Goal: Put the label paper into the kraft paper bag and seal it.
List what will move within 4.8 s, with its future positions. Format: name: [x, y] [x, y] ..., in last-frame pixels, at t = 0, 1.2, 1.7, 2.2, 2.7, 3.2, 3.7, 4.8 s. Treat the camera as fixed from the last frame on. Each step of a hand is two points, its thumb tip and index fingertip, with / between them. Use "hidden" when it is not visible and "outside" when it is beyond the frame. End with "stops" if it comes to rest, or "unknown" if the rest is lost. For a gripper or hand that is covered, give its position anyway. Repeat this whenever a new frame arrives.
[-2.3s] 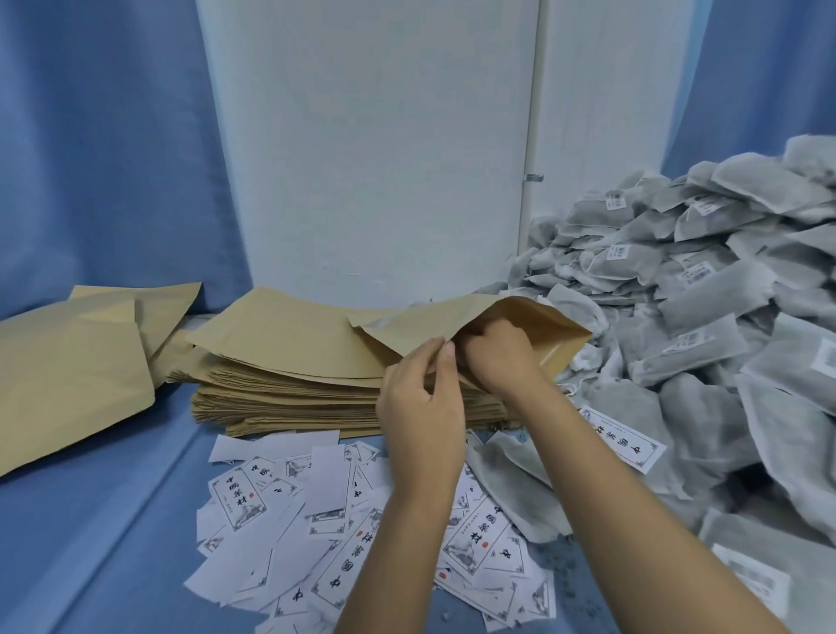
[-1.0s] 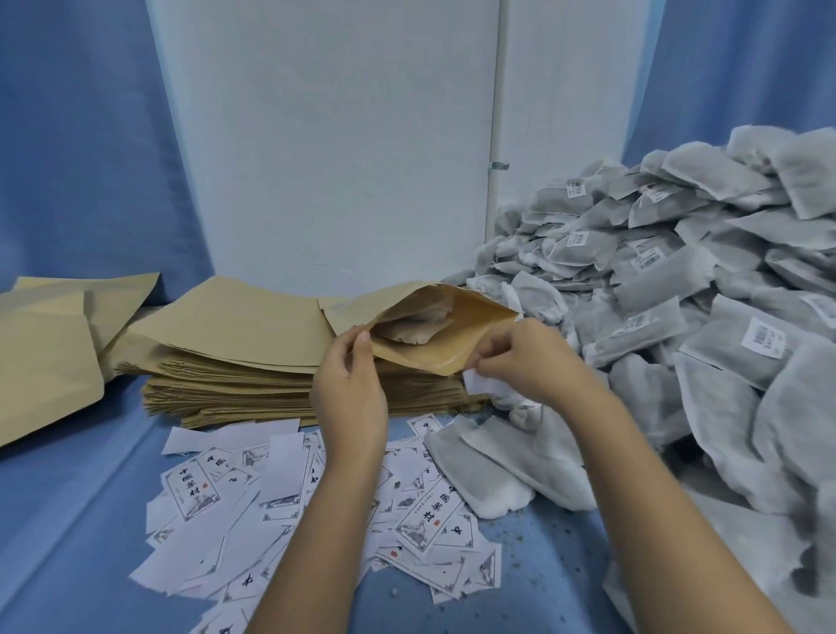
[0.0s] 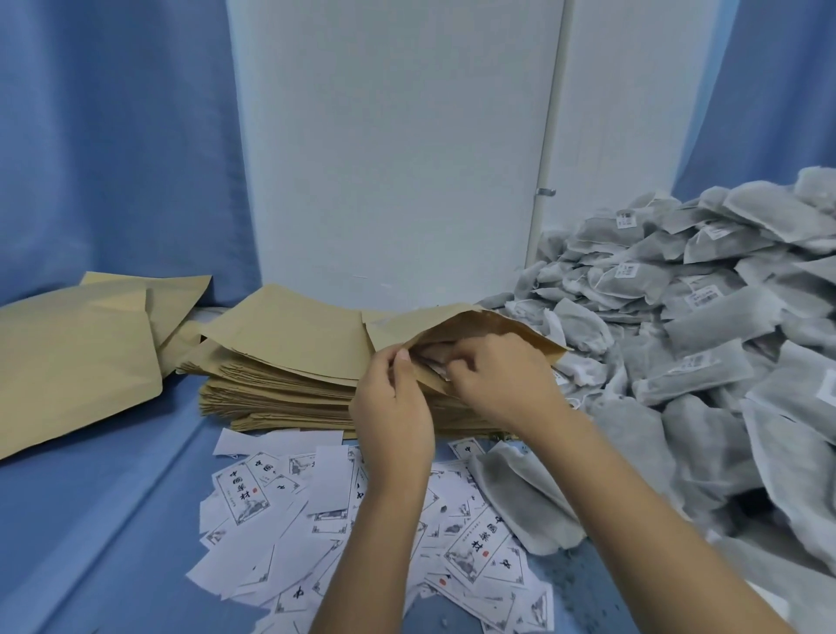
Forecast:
kraft paper bag: [438, 329] [455, 346] [458, 348] [458, 348] [451, 349] [442, 348] [427, 352] [400, 352]
left hand: [395, 350]/[414, 348] [391, 350]/[409, 358] [423, 380]/[423, 395] [428, 380]/[421, 388] [411, 379]/[398, 385] [414, 377]/[416, 386] [400, 374]/[399, 396] [421, 379]/[420, 397]
right hand: [457, 357]/[447, 370] [417, 371]/[423, 389] [435, 376]/[441, 396] [452, 374]/[459, 388] [456, 375]/[469, 390] [453, 375]/[458, 392] [437, 381]/[447, 395] [435, 384]/[448, 395]

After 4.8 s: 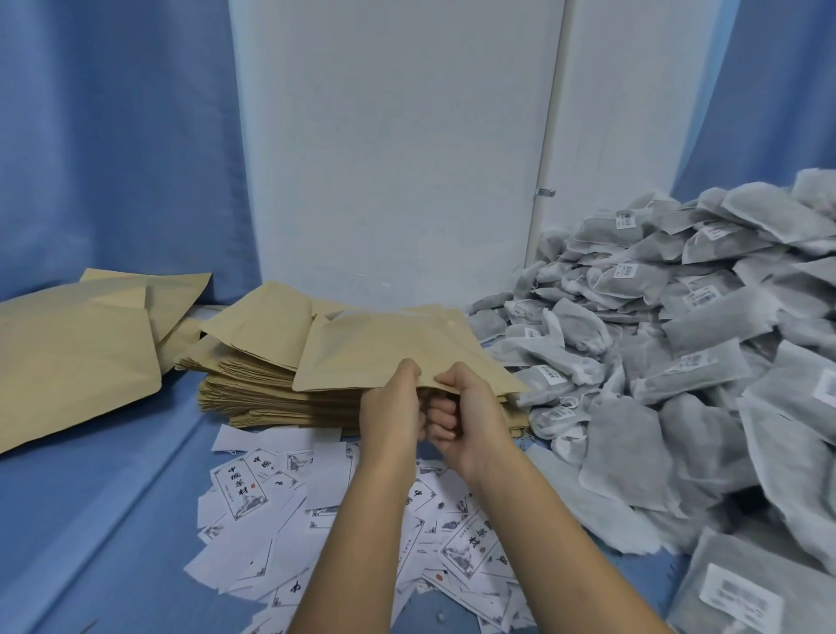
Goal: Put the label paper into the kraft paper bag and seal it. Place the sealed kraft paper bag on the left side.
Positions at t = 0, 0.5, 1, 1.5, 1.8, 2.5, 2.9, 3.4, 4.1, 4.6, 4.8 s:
kraft paper bag: [398, 349] [375, 351] [353, 349] [338, 349] [352, 347] [401, 350] [421, 347] [421, 348] [316, 334] [89, 304] [109, 357]
kraft paper bag: [274, 325] [274, 325] [274, 325] [274, 325] [274, 325] [274, 325] [274, 325] [274, 325] [274, 325] [274, 325] [302, 325]
left hand: [419, 376]/[418, 394] [429, 381]/[432, 397] [418, 380]/[416, 395] [412, 387]/[410, 399] [398, 378]/[404, 394] [412, 380]/[420, 403] [375, 380]/[380, 398] [331, 381]/[345, 388] [290, 353]/[278, 339] [122, 276]/[143, 300] [173, 315]/[160, 329]
right hand: [433, 381]/[446, 392] [435, 381]/[441, 397] [435, 381]/[445, 398] [418, 387]/[424, 401] [437, 378]/[449, 391] [445, 379]/[459, 392] [454, 376]/[466, 388] [447, 379]/[454, 391] [388, 373]/[398, 357] [230, 253]/[257, 271] [283, 322]/[301, 312]

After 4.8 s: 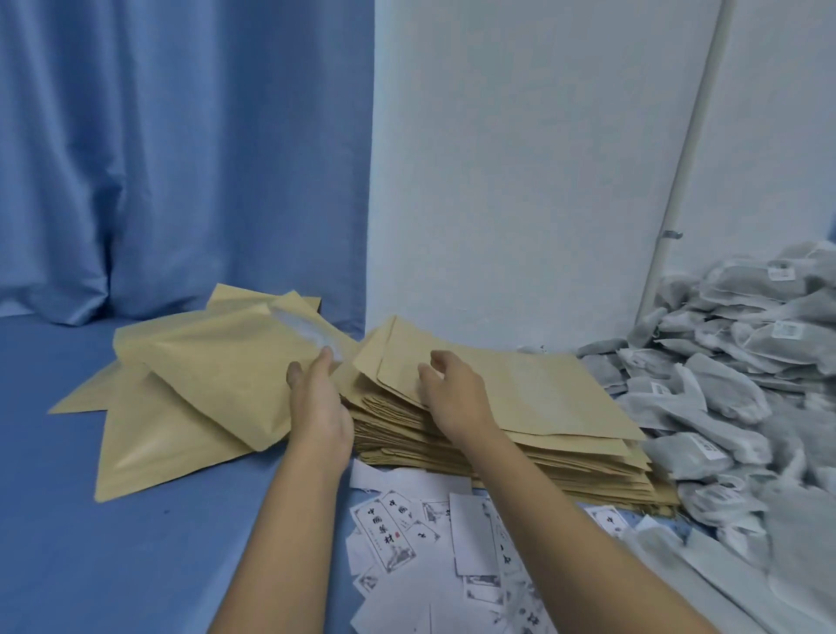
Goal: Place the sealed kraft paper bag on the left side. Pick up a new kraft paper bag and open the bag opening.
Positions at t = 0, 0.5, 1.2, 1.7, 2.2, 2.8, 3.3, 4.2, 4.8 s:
kraft paper bag: [509, 390] [562, 401] [649, 331] [587, 417] [605, 423] [623, 426] [614, 427] [649, 435] [616, 396]
left hand: [328, 349]/[307, 358] [397, 387]/[391, 386] [519, 400]/[573, 335] [573, 460]/[579, 447] [566, 449]/[568, 442] [567, 424]/[567, 420] [520, 438]/[535, 406] [493, 437]/[483, 380] [515, 432]/[526, 400]
right hand: [422, 362]/[432, 351] [496, 433]/[481, 418] [549, 463]/[528, 407] [575, 475]/[603, 470] [566, 461]/[591, 459] [577, 466]/[605, 468] [561, 449]/[554, 442] [622, 431]/[627, 427] [587, 462]/[542, 404]

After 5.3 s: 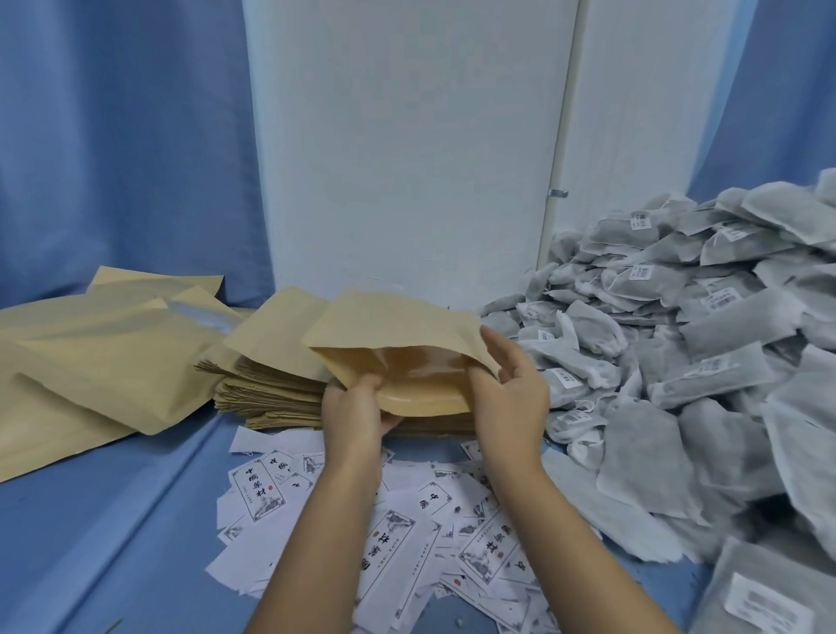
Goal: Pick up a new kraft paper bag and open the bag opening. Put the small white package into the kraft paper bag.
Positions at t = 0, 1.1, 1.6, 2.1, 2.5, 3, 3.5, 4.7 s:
kraft paper bag: [402, 348] [434, 356] [461, 315] [477, 323] [461, 317] [451, 311] [445, 310] [421, 313]
pair of small white packages: hidden hidden [543, 385] [543, 385] [541, 376] [547, 367] [536, 375] [487, 314]
left hand: [378, 379]/[371, 364] [394, 348]/[392, 328] [405, 311]/[395, 296] [410, 319]/[402, 304] [390, 316]/[390, 324] [374, 315]/[382, 320] [365, 314]/[375, 313] [405, 333]/[402, 311]
right hand: [468, 365]/[477, 322] [532, 327]/[511, 319] [553, 369]/[538, 360] [582, 383]/[568, 374] [538, 407]/[538, 365] [561, 396]/[551, 370] [536, 398]/[538, 361] [516, 344]/[511, 299]

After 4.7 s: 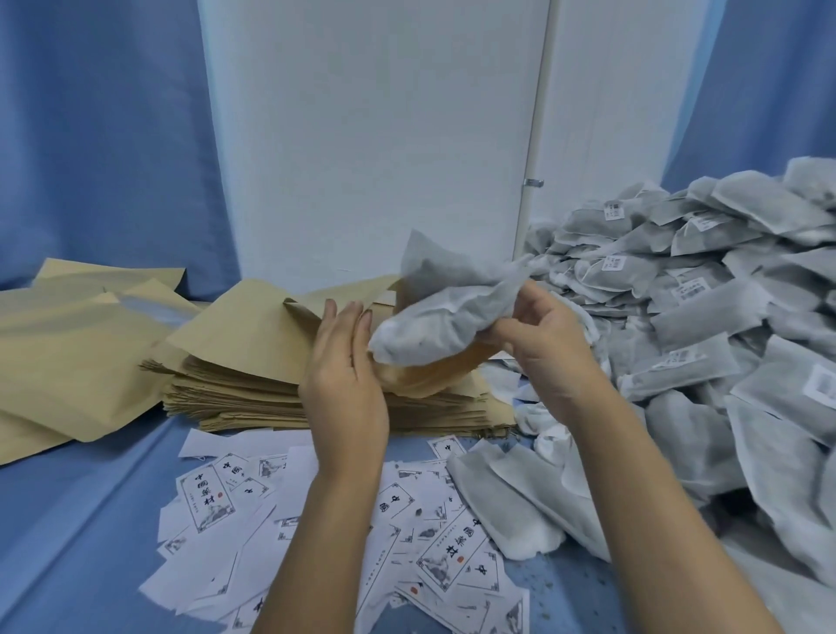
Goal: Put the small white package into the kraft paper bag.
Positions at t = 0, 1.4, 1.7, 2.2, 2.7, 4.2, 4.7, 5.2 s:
kraft paper bag: [379, 307] [442, 325] [448, 353] [449, 348] [447, 348] [435, 341] [418, 335] [437, 330]
pair of small white packages: [444, 307] [442, 338] [442, 339] [441, 336] [436, 335] [439, 338] hidden hidden
pair of flat white packages: [536, 494] [536, 494] [536, 494] [543, 480] [503, 472] [516, 438] [464, 346] hidden
left hand: [361, 328]/[360, 305] [414, 326]/[418, 316] [383, 329]/[387, 359] [384, 329]/[391, 327] [375, 331]/[383, 332] [385, 339]/[386, 326] [404, 343]/[399, 329] [429, 342]/[428, 338]
right hand: [477, 339]/[471, 291] [457, 339]/[445, 358] [497, 416]/[493, 441] [514, 413]/[525, 420] [479, 448]/[499, 432] [502, 401]/[465, 366] [495, 344]/[492, 343] [453, 316]/[448, 312]

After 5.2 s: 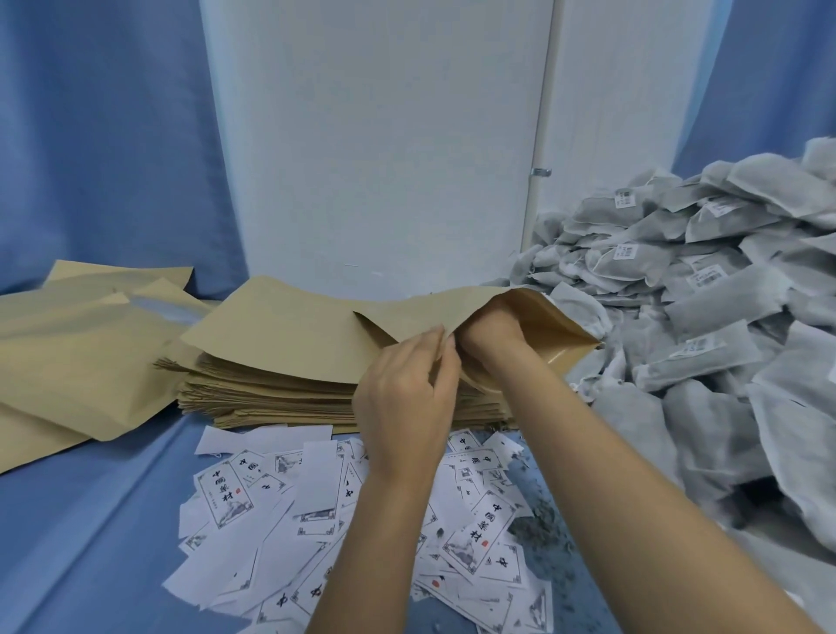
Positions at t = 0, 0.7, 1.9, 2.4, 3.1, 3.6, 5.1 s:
kraft paper bag: [451, 323] [457, 321] [456, 337] [451, 343] [418, 331] [406, 322] [420, 342]
pair of flat white packages: hidden hidden [474, 327] [465, 333] [432, 335] hidden hidden
small white package with barcode: hidden hidden [530, 385] [499, 442] [484, 424] [455, 333] [420, 325]
left hand: [445, 335]/[442, 331] [458, 324]/[448, 316] [376, 320]/[391, 382] [370, 316]/[386, 378] [374, 325]/[365, 317] [397, 331]/[383, 320] [367, 337]/[368, 321]
right hand: [466, 308]/[460, 305] [468, 321]/[450, 332] [568, 372]/[556, 358] [517, 400]/[501, 398] [484, 426]/[492, 414] [468, 330]/[456, 324] [395, 478]/[394, 449]

